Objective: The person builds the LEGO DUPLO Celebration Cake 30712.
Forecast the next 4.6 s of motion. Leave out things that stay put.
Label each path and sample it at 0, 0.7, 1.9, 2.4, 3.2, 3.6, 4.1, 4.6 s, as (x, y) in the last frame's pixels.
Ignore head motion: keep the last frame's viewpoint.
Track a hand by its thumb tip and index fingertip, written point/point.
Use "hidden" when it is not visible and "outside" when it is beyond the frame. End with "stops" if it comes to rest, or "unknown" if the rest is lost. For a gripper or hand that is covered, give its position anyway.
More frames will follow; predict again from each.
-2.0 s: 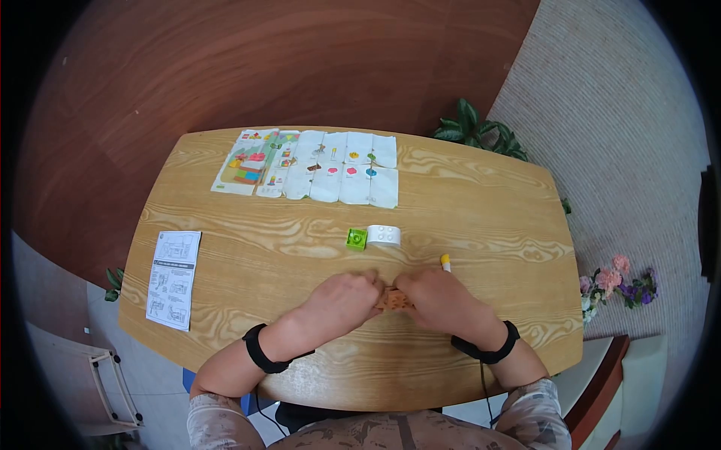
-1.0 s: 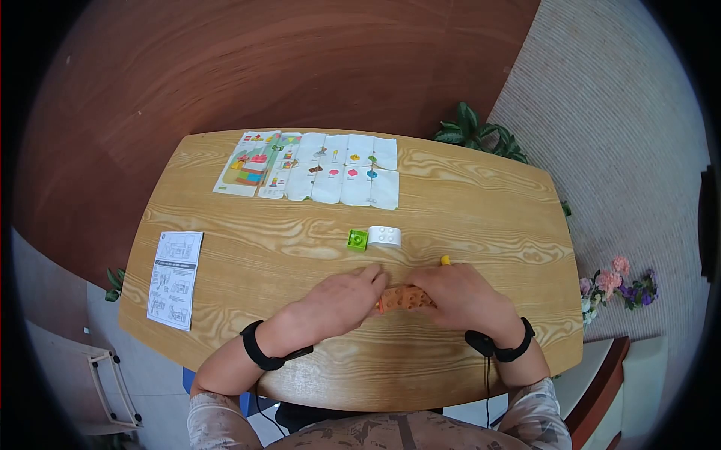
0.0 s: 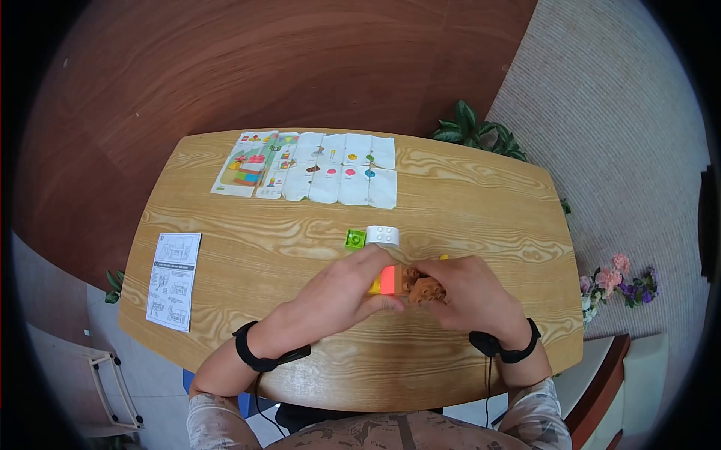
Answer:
multicolored brick stack with brown top plate: (386, 281) (392, 287) (387, 286) (385, 275) (383, 265) (375, 247) (370, 247) (390, 248)
brown studded plate: (426, 291) (424, 296) (419, 301) (438, 287) (422, 271) (427, 260) (435, 244) (444, 225)
left hand: (403, 308)/(391, 269) (396, 305)/(399, 268) (405, 313)/(400, 268) (382, 290)/(376, 262) (377, 284)/(386, 246) (373, 268)/(371, 227) (369, 266)/(367, 226) (385, 274)/(381, 231)
right hand: (431, 301)/(418, 272) (430, 302)/(417, 271) (424, 303)/(417, 272) (433, 303)/(445, 278) (419, 287)/(429, 267) (362, 268)/(356, 249) (364, 265)/(354, 247) (410, 242)/(402, 236)

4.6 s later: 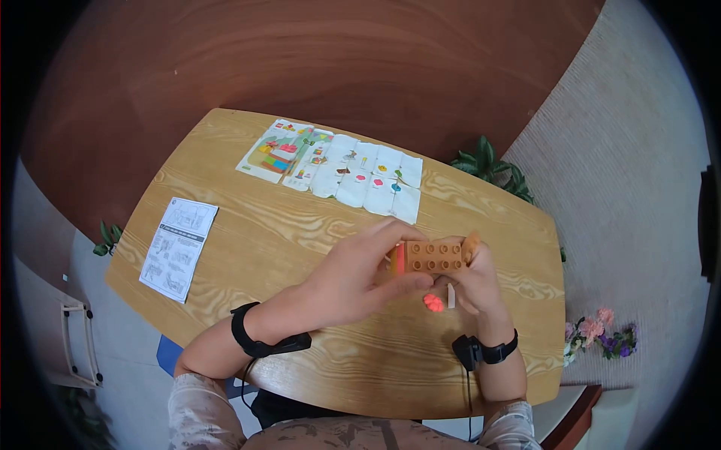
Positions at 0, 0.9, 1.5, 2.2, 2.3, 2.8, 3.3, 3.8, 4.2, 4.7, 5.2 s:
multicolored brick stack with brown top plate: (428, 256) (416, 271) (417, 273) (417, 276) (417, 275) (423, 278) (414, 285) (406, 268) (405, 269) stops
brown studded plate: (470, 246) (469, 248) (463, 251) (454, 268) (455, 268) (462, 268) (474, 260) (444, 254) (439, 260) (439, 269) (441, 273)
lime green square brick: hidden (441, 283) (427, 252) (426, 254) (427, 254) (432, 259) (427, 260) (438, 259) (432, 266) (425, 266) (424, 270)
left hand: (418, 279)/(423, 241) (421, 293)/(417, 249) (393, 285)/(415, 251) (397, 276)/(414, 252) (397, 275)/(414, 251) (401, 281)/(418, 254) (396, 293)/(416, 257) (426, 288)/(419, 245) (427, 291)/(416, 243) (424, 293)/(416, 235) (430, 296)/(423, 243)
right hand: (437, 256)/(429, 249) (446, 249)/(436, 258) (433, 261)/(420, 248) (416, 282)/(420, 249) (417, 281)/(422, 249) (424, 283)/(425, 253) (434, 274)/(441, 267) (436, 267)/(418, 253) (434, 286)/(422, 250) (423, 294)/(425, 250) (423, 303)/(428, 248)

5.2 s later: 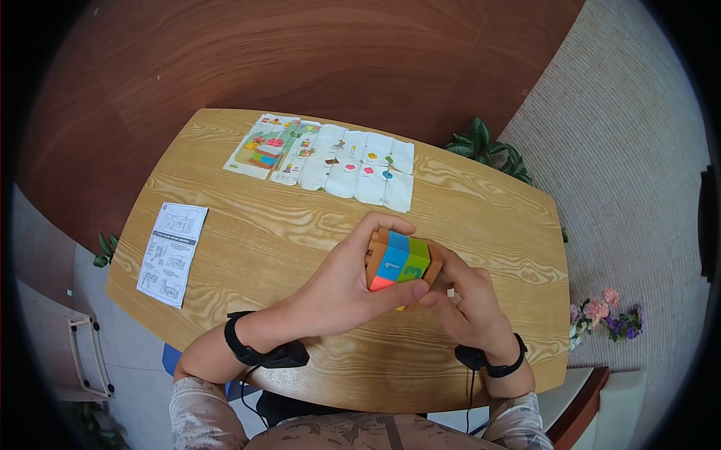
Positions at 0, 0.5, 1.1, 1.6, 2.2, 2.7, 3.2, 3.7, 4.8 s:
multicolored brick stack with brown top plate: (390, 261) (391, 267) (409, 308) (411, 289) (426, 285) (401, 279) (390, 290) (404, 298) (404, 298)
brown studded plate: (433, 265) (432, 278) (433, 298) (434, 314) hidden hidden hidden hidden hidden
lime green square brick: (415, 262) (415, 273) (429, 321) (436, 302) (418, 297) (406, 293) (392, 305) stops
white rounded cake brick: hidden hidden (394, 243) (394, 243) (394, 243) (394, 243) (394, 243) (394, 243) (403, 254)
left hand: (421, 291)/(412, 234) (415, 309)/(408, 226) (427, 340)/(414, 243) (418, 319)/(408, 252) (419, 313)/(411, 234) (384, 290)/(380, 255) (375, 304)/(373, 272) (367, 268)/(376, 221) (367, 278)/(407, 259)
right hand: (416, 297)/(418, 239) (409, 311)/(425, 232) (404, 325)/(401, 289) (405, 305)/(412, 256) (403, 305)/(405, 258) (420, 305)/(430, 254) (423, 311)/(424, 277) (439, 287)/(434, 275) (432, 277)/(436, 260)

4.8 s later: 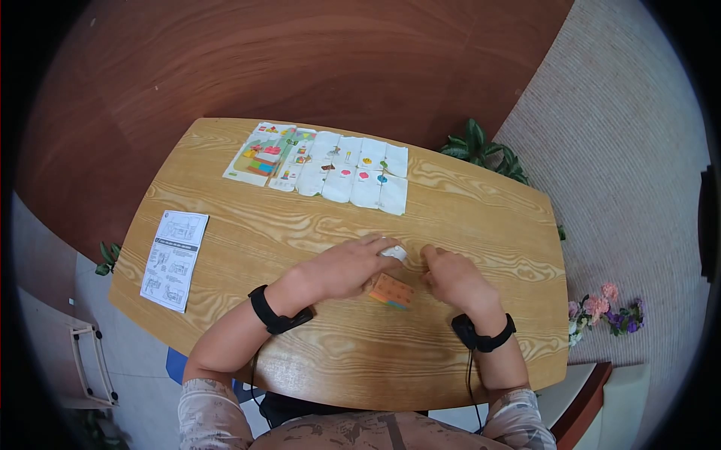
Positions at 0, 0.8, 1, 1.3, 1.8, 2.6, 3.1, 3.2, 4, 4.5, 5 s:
white rounded cake brick: (394, 253) (406, 274) (411, 300) (404, 289) (401, 284) (399, 278) (399, 282) (398, 283) (384, 286) stops
white toy candle with yellow flame: hidden hidden hidden hidden hidden hidden hidden hidden (426, 271) (394, 253) (391, 250)
left hand: (364, 279)/(402, 260) (406, 291)/(401, 263) (406, 311)/(411, 285) (401, 303)/(400, 276) (394, 305)/(408, 288) (404, 302)/(402, 283) (402, 304)/(397, 290) (400, 305)/(396, 290) (413, 292)/(409, 249) (401, 267)/(400, 252) (405, 262)/(398, 249)
right hand: (428, 277)/(431, 260) (439, 274)/(434, 261) (438, 273)/(434, 262) (439, 273)/(434, 263) (437, 278)/(430, 264) (439, 272)/(435, 262) (437, 271)/(435, 264) (437, 272)/(434, 264) (430, 269)/(424, 247) (426, 269)/(432, 224) (422, 279)/(427, 245)

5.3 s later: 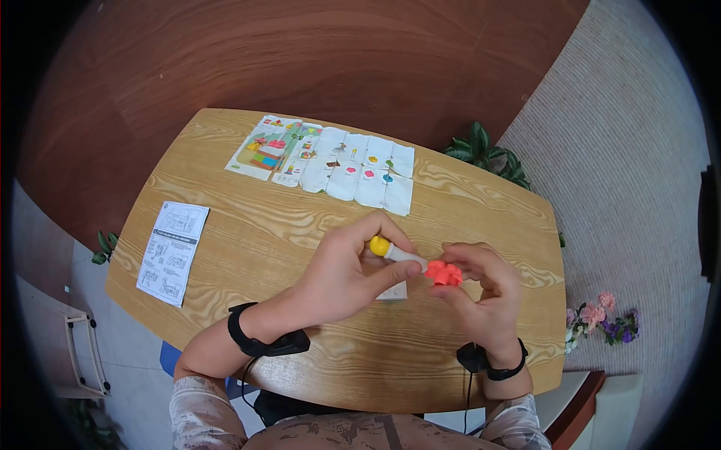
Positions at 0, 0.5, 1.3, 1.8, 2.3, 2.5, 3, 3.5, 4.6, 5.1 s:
white rounded cake brick: (393, 290) (393, 290) (393, 290) (393, 290) (393, 290) (393, 290) (393, 290) hidden (391, 273) (415, 271)
coral flower piece: (443, 273) (439, 289) (442, 274) (431, 281) (415, 280) (406, 275) (402, 276) (408, 284) (409, 275) (436, 256)
white toy candle with yellow flame: (395, 253) (397, 274) (400, 275) (394, 278) (390, 270) (387, 270) (389, 276) (397, 282) (417, 259) (462, 244)
left hand: (412, 263)/(404, 253) (421, 286)/(432, 273) (421, 288)/(423, 273) (412, 290)/(414, 275) (409, 288)/(404, 271) (401, 287)/(396, 272) (399, 288)/(397, 272) (404, 298)/(398, 279) (394, 287)/(395, 263) (409, 277)/(412, 258)
right hand: (431, 289)/(440, 257) (432, 305)/(444, 271) (444, 278)/(444, 262) (431, 286)/(434, 272) (411, 290)/(411, 275) (401, 287)/(404, 275) (394, 291)/(400, 272) (395, 310)/(403, 277) (408, 286)/(419, 268) (429, 274)/(438, 244)

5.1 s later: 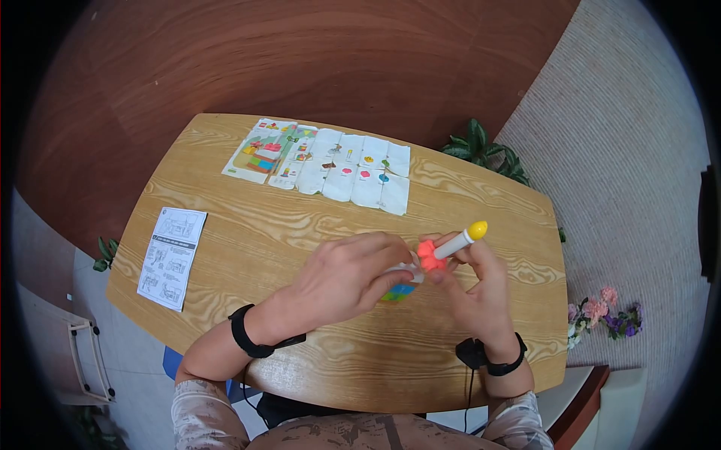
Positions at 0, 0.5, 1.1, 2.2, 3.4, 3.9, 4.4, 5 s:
white rounded cake brick: (404, 271) (393, 267) (392, 264) (390, 266) (382, 280) (387, 287) stops
coral flower piece: (431, 255) (423, 260) (418, 255) (413, 262) (393, 280) stops
white toy candle with yellow flame: (457, 242) (452, 245) (446, 241) (441, 251) (403, 272) stops
left hand: (404, 277)/(407, 258) (406, 281)/(404, 251) (409, 281)/(402, 249) (404, 287)/(397, 253) (384, 289)/(388, 264) (385, 290)/(386, 266) (384, 290)/(385, 267) (389, 355)/(381, 332)
right hand: (424, 274)/(433, 243) (417, 275)/(424, 245) (412, 271)/(421, 243) (408, 279)/(417, 250) (387, 297)/(404, 264) (402, 278)/(404, 261) (397, 283)/(405, 269) (401, 366)/(422, 345)

